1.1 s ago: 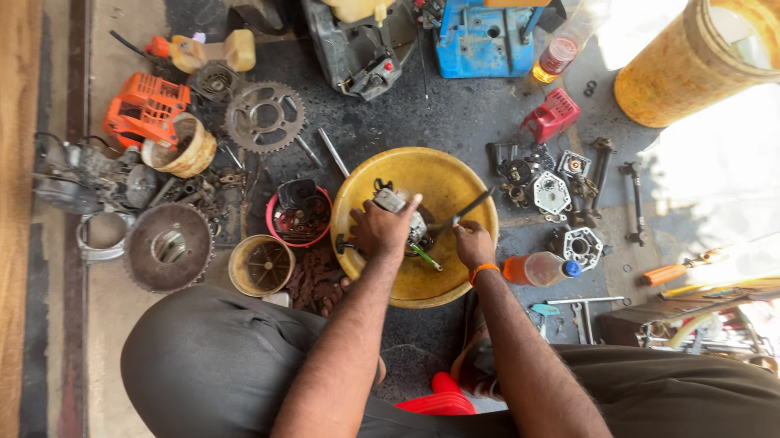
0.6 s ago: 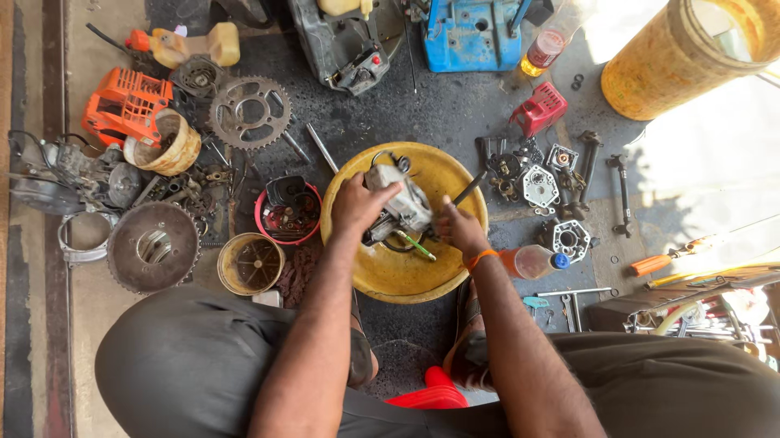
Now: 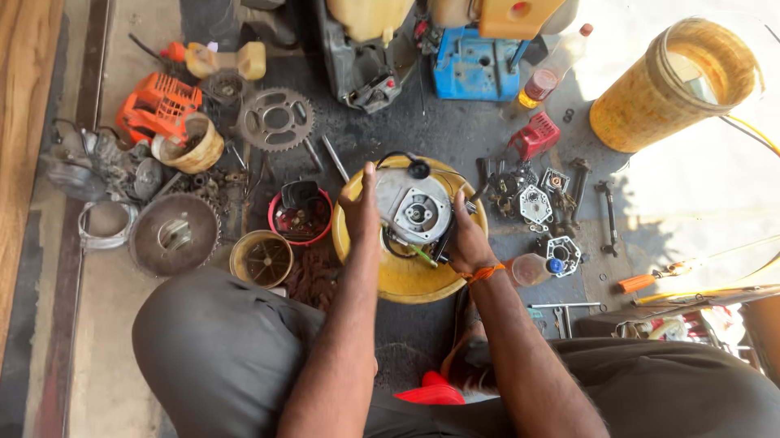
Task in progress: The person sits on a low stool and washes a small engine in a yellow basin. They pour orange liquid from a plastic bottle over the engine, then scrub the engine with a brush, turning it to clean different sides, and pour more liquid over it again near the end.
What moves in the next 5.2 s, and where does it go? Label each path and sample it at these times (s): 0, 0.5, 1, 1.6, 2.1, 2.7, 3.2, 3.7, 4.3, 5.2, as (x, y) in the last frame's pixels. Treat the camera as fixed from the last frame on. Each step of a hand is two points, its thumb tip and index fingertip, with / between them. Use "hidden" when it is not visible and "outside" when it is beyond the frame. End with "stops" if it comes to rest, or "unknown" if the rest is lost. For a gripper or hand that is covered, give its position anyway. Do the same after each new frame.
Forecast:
small grey metal engine: (412, 211) (398, 201) (396, 191) (400, 197) (394, 195) (392, 195) (392, 199) (397, 199) (398, 197) (389, 201)
black-handled brush: (475, 196) (475, 196) (475, 196) (483, 202) (490, 208) (442, 259) (430, 263) (450, 229) (441, 234) (453, 229)
left hand: (373, 171)/(345, 190) (342, 200)/(387, 179) (343, 192)/(385, 182) (351, 192)/(385, 190) (345, 188)/(385, 177) (339, 198)/(376, 185) (341, 200)/(377, 183) (346, 196)/(385, 184) (347, 195)/(381, 191) (340, 201)/(372, 196)
right hand: (459, 192)/(425, 194) (461, 195)/(424, 185) (476, 213)/(452, 229) (433, 232)/(441, 229) (454, 215)/(452, 203) (421, 243)/(413, 232) (419, 242)/(412, 232) (445, 218)/(440, 203) (432, 228)/(428, 222) (434, 230)/(437, 223)

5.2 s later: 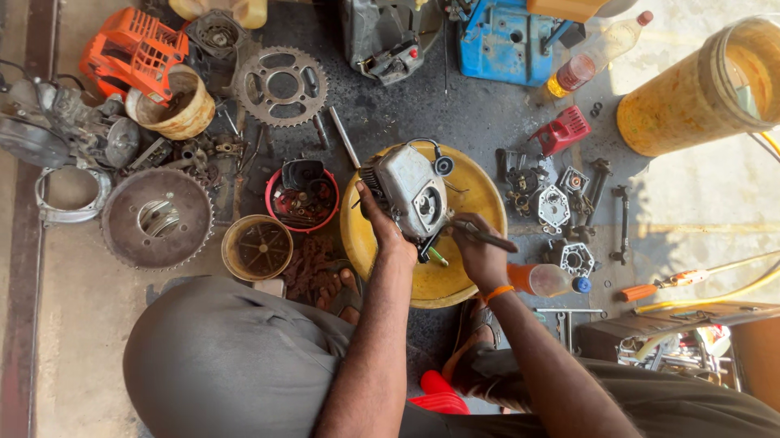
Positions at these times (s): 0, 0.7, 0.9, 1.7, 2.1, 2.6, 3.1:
small grey metal engine: (406, 192) (396, 191) (405, 186) (433, 180) (434, 185) (433, 195) (443, 200)
blue-capped plastic bottle of orange liquid: (544, 280) (544, 280) (544, 280) (586, 290) outside (731, 179) (757, 176)
left hand: (354, 190)/(385, 183) (363, 178)/(358, 183) (369, 176)/(372, 175) (379, 169)/(394, 167) (381, 172)/(397, 172) (398, 175)/(396, 172) (415, 178)/(407, 176)
right hand: (454, 230)/(457, 221) (458, 233)/(448, 240) (494, 232)/(510, 233) (570, 265)/(566, 287) outside/(727, 146) (585, 190)/(618, 153) (602, 180)/(653, 140)

